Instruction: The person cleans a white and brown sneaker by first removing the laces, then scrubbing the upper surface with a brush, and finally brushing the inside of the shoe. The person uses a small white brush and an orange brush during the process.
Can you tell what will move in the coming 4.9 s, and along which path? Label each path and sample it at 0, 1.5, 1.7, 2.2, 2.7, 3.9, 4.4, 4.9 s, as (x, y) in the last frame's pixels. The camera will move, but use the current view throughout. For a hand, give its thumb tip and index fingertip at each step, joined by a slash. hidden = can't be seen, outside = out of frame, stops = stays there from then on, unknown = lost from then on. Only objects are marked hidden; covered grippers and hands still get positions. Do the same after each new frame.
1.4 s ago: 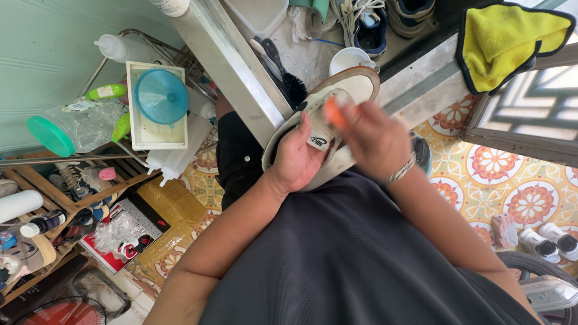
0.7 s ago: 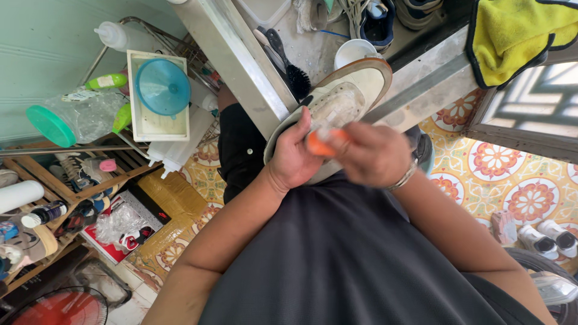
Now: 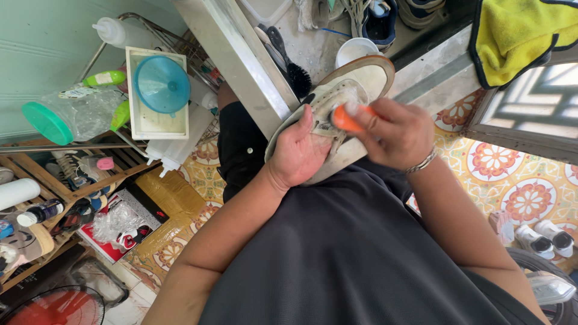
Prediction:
white and brown sneaker: (329, 116) (331, 117) (332, 118) (333, 117) (322, 118) (321, 125) (322, 122) (324, 116)
orange scrub brush: (354, 118) (359, 119) (369, 114) (331, 152) (385, 97) (347, 107) (348, 114) (328, 136)
left hand: (308, 106)/(347, 102) (306, 108)/(345, 101) (307, 109)/(345, 103) (307, 107)/(348, 104) (302, 114)/(328, 107) (318, 145)/(328, 123) (320, 144)/(327, 124) (317, 143)/(322, 120)
right hand: (353, 136)/(341, 117) (363, 128)/(360, 108) (364, 133)/(359, 111) (352, 149)/(340, 133) (374, 107)/(384, 78) (341, 124)/(338, 103) (351, 130)/(343, 106) (344, 134)/(341, 106)

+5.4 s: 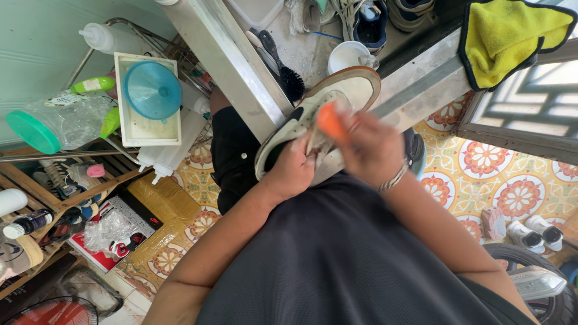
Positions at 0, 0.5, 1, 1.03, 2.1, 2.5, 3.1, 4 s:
white and brown sneaker: (314, 125) (318, 127) (316, 126) (316, 127) (290, 113) (309, 119) (322, 125) (329, 134)
orange scrub brush: (333, 124) (349, 106) (338, 125) (344, 113) (342, 49) (386, 72) (357, 71) (358, 87)
left hand: (315, 150)/(321, 130) (315, 149)/(321, 120) (317, 153)/(322, 121) (317, 154)/(322, 120) (281, 112)/(278, 100) (327, 77)/(324, 75) (329, 102)/(337, 93) (334, 113)/(342, 99)
right hand: (342, 132)/(342, 105) (338, 130)/(340, 104) (342, 140)/(332, 121) (343, 136)/(337, 117) (359, 59)/(350, 51) (387, 90)/(391, 54) (368, 54)/(379, 69) (375, 63)/(385, 78)

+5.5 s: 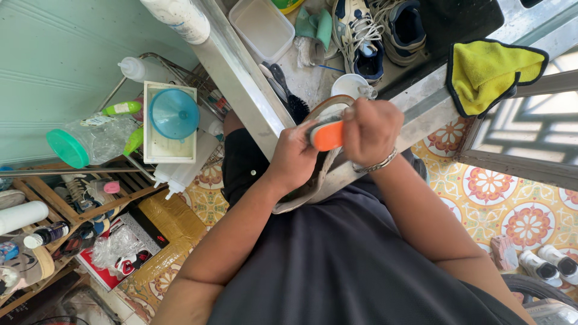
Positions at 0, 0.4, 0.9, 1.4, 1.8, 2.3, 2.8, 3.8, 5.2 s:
white and brown sneaker: (320, 155) (320, 153) (320, 155) (321, 150) (314, 152) (305, 149) (303, 137) (301, 124) (297, 133)
orange scrub brush: (330, 135) (353, 110) (349, 108) (348, 111) (328, 125) (318, 115) (325, 99) (298, 138) (369, 84)
left hand: (327, 135)/(334, 120) (323, 139)/(329, 127) (325, 138)/(329, 125) (322, 135)/(324, 124) (321, 127)/(323, 112) (299, 108)/(312, 93) (287, 97)/(302, 89) (281, 107)/(293, 93) (275, 94)/(287, 91)
right hand: (356, 105)/(363, 116) (369, 90)/(375, 107) (365, 90)/(369, 103) (362, 98)/(367, 106) (354, 95)/(359, 103) (339, 92)/(349, 105) (336, 84)/(343, 95) (321, 110)/(328, 113) (377, 81)/(368, 99)

